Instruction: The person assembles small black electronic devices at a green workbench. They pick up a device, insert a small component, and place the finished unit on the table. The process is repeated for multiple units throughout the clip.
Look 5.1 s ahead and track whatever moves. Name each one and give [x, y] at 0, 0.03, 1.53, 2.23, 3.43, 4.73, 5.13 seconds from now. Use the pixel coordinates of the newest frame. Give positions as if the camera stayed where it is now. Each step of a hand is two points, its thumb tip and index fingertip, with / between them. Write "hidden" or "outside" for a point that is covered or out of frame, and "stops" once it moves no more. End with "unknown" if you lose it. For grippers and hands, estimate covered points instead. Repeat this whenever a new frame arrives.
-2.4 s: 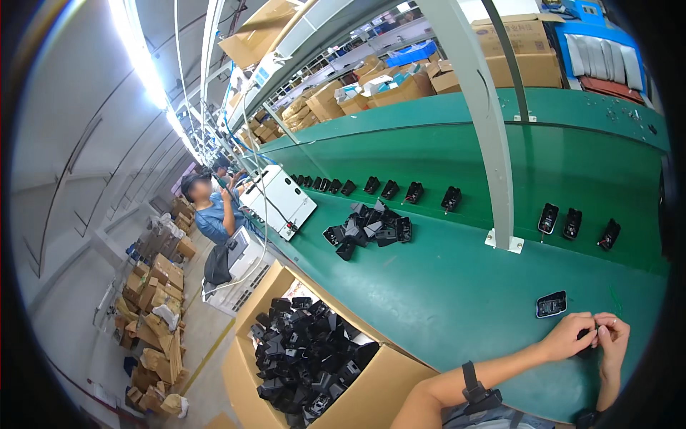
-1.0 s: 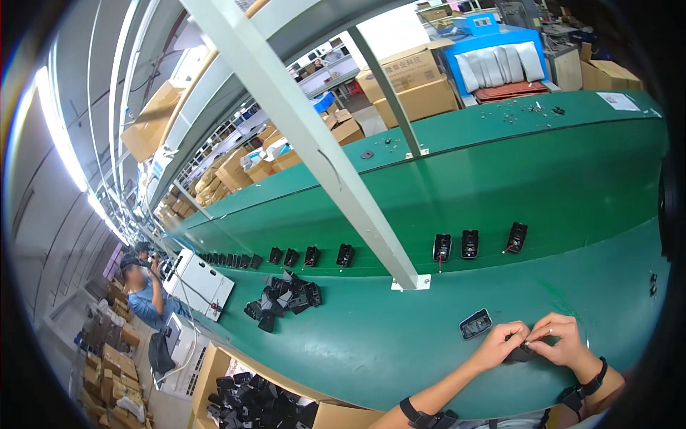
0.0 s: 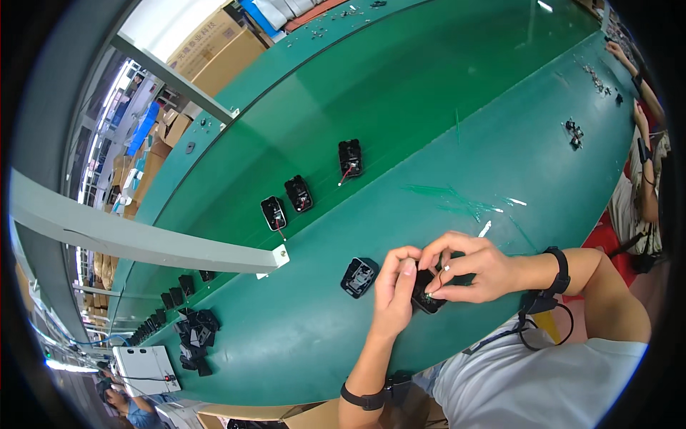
black plastic housing: [428, 292] [428, 290] [426, 295] [410, 187] [352, 153] stops
black plastic housing: [359, 277] [359, 277] [359, 277] [363, 273] [379, 266] [391, 261] [397, 266]
left hand: [411, 262]/[417, 249] [410, 261]/[416, 248] [393, 264]/[391, 248] [382, 260]/[358, 245] [402, 266]/[374, 252] [415, 266]/[390, 243] [414, 265]/[398, 245]
right hand: [435, 296]/[435, 288] [435, 294]/[436, 286] [429, 320]/[414, 308] [414, 221]/[406, 206] [559, 134]/[561, 121] [419, 245]/[410, 243] [423, 259]/[410, 253]

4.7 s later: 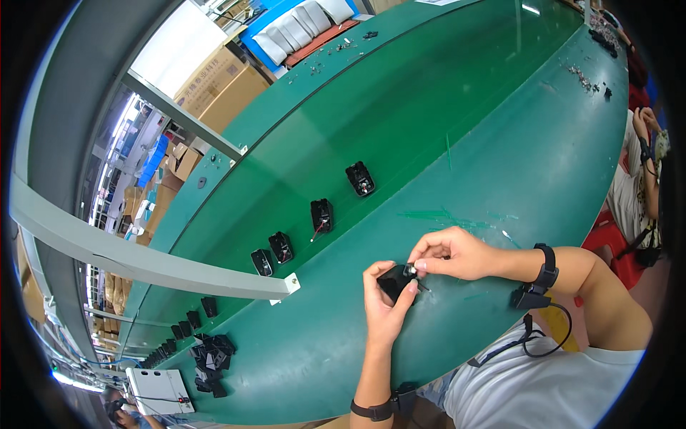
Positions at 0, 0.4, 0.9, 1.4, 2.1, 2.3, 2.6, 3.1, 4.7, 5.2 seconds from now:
black plastic housing: [396, 282] [401, 286] [404, 280] [407, 288] [406, 279] [407, 276] [408, 271] [414, 270] [425, 251] [431, 249]
left hand: [417, 285]/[393, 265] [416, 284]/[400, 267] [413, 285]/[396, 252] [420, 289]/[404, 255] [408, 284]/[394, 248] [411, 282]/[382, 242] [409, 278]/[383, 243] [414, 280]/[392, 244] [424, 267]/[405, 244] [427, 262]/[411, 246]
right hand: [419, 265]/[411, 263] [423, 277]/[411, 272] [426, 273]/[419, 264] [427, 274]/[420, 265] [430, 270]/[425, 266] [430, 277]/[426, 273] [431, 279]/[430, 273] [431, 276]/[432, 269] [443, 242]/[445, 252] [445, 237]/[440, 252]

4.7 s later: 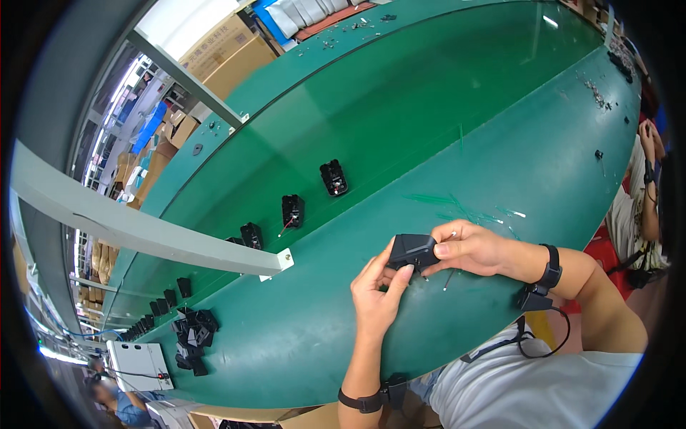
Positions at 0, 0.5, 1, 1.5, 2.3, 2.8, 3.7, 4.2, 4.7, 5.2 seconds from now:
black plastic housing: [413, 252] [421, 250] [414, 255] [374, 168] [315, 198] stops
pile of black plastic housings: [195, 338] [195, 338] [195, 338] [195, 338] [192, 335] [201, 333] [242, 335] [277, 333] [314, 303] [301, 316]
left hand: [410, 268]/[392, 241] [414, 263]/[399, 244] [418, 265]/[399, 240] [376, 258]/[365, 242] [191, 332]/[168, 328] [191, 333]/[187, 337] [225, 344]/[218, 344] [260, 338]/[247, 333] [293, 307]/[279, 302] [346, 303]/[320, 287]
right hand: [433, 246]/[434, 257] [436, 241]/[428, 256] [436, 249]/[434, 257] [392, 181]/[390, 166] [297, 340]/[274, 321] [190, 333]/[172, 315] [233, 348]/[224, 331] [271, 344]/[261, 321] [323, 314]/[308, 292] [412, 264]/[393, 251]

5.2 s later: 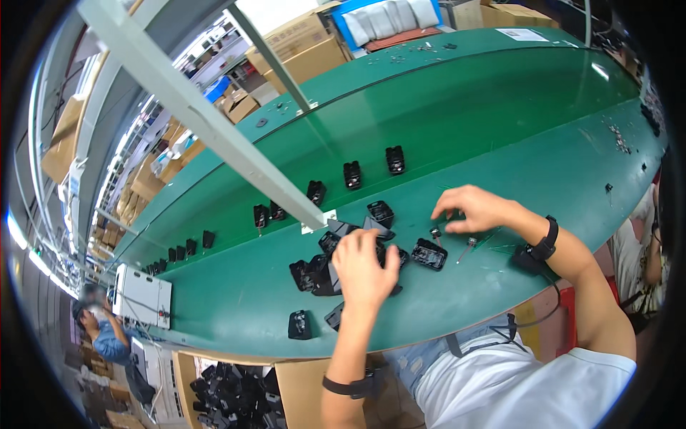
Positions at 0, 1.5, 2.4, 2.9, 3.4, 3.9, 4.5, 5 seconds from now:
black plastic housing: [429, 254] [453, 218] [458, 208] [457, 206] [452, 206] [414, 149] [407, 147] [407, 147]
black plastic housing: [381, 213] [381, 213] [381, 213] [381, 213] [381, 213] [381, 213] [410, 221] [441, 209]
small wired circuit board: [435, 232] [466, 232] hidden hidden hidden hidden hidden hidden
small wired circuit board: [471, 243] [471, 243] [471, 243] [471, 243] [471, 243] [471, 243] [475, 234] [476, 229]
left hand: [393, 250]/[375, 232] [471, 253]/[441, 207] [475, 244]/[445, 199] [474, 245]/[449, 197] [482, 233]/[444, 193] [414, 231]/[394, 221] [412, 241]/[403, 228] [445, 228]/[437, 221]
right hand: [450, 231]/[437, 218] [470, 238]/[469, 231] [474, 239]/[465, 214] [475, 238]/[466, 234] [479, 219]/[458, 226] [421, 169]/[419, 157] [483, 252]/[467, 239] [473, 239]/[470, 235]

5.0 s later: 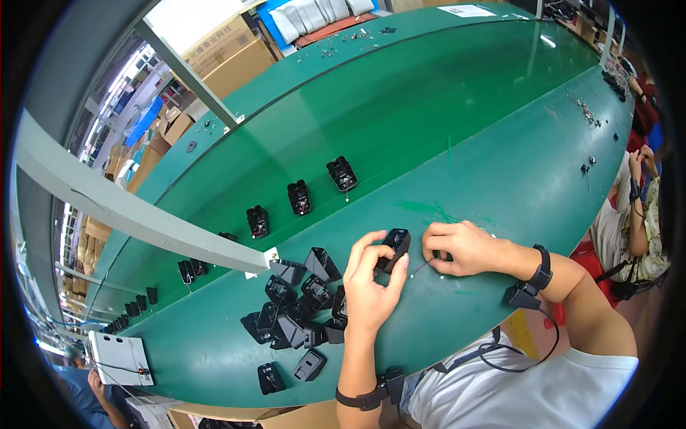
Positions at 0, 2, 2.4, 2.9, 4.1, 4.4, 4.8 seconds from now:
black plastic housing: [393, 249] [433, 258] [433, 258] [429, 257] [423, 262] [414, 263] [346, 171]
small wired circuit board: [439, 255] [441, 272] [441, 278] [436, 276] hidden hidden hidden
left hand: [402, 260]/[391, 253] [422, 281]/[415, 235] [425, 278]/[416, 238] [418, 271]/[413, 235] [411, 252]/[406, 235] [401, 249]/[391, 228] [368, 271]/[340, 256]
right hand: [437, 259]/[433, 256] [450, 271]/[452, 266] [447, 275]/[450, 271] [443, 277]/[435, 260] [441, 245]/[422, 253] [431, 244]/[417, 259] [356, 189]/[352, 177]

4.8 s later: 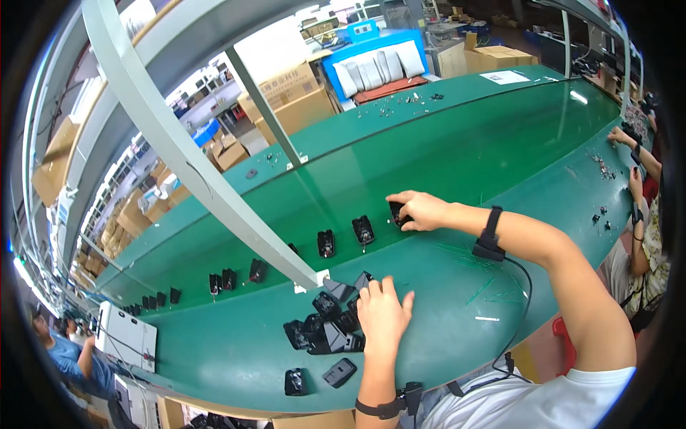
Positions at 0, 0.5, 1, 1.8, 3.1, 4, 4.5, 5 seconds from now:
black plastic housing: [400, 213] [386, 220] stops
black plastic housing: hidden hidden hidden [429, 298] [446, 282] [460, 281] [456, 283] [458, 288]
small wired circuit board: hidden [597, 216] [575, 210] [459, 267] [464, 267] hidden hidden hidden
left hand: [408, 295]/[387, 279] [398, 320]/[386, 291] [397, 323]/[392, 295] [426, 311]/[428, 280] [456, 299]/[437, 260] [468, 297]/[453, 257] [464, 297]/[449, 256] [471, 300]/[452, 267]
right hand: [405, 230]/[403, 220] [513, 215]/[514, 195] [573, 214]/[573, 210] [456, 276]/[449, 266] [467, 278]/[466, 274] [467, 288]/[466, 283] [470, 294]/[462, 287] [469, 291]/[467, 296]

